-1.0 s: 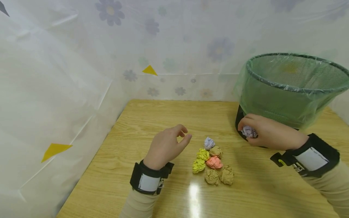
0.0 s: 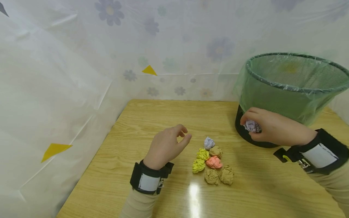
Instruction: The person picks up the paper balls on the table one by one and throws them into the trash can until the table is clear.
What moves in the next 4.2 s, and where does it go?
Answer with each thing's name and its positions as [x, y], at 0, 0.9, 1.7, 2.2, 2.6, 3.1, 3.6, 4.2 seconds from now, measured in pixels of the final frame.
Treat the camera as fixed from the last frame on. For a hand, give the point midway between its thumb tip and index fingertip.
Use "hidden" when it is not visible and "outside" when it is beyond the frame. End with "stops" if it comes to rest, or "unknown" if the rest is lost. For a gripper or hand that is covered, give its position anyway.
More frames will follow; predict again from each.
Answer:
lavender crumpled paper ball: [252, 127] [252, 125] [258, 118] [263, 113] [266, 111] [272, 105] [277, 99] [290, 88]
right hand: [247, 130] [247, 129] [251, 124] [257, 119] [260, 117] [265, 111] [270, 105] [281, 94]

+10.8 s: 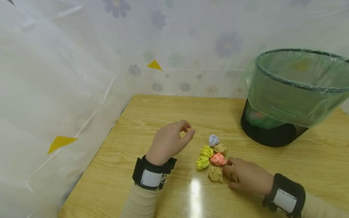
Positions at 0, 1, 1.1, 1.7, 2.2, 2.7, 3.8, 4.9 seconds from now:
brown crumpled paper ball: [231, 174] [240, 178] [241, 178] [251, 166] [258, 158] [264, 151] [279, 137] [288, 130]
right hand: [227, 182] [239, 184] [239, 183] [250, 171] [253, 163] [257, 157] [272, 144] [279, 138]

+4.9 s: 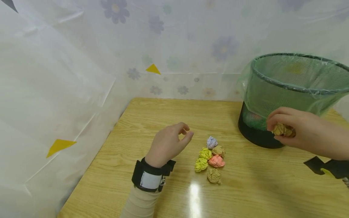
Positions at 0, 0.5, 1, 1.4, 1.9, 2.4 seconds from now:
brown crumpled paper ball: [283, 130] [288, 125] [298, 114] [305, 107] [313, 103] [322, 90]
right hand: [274, 138] [280, 132] [283, 120] [288, 111] [300, 107] [303, 93]

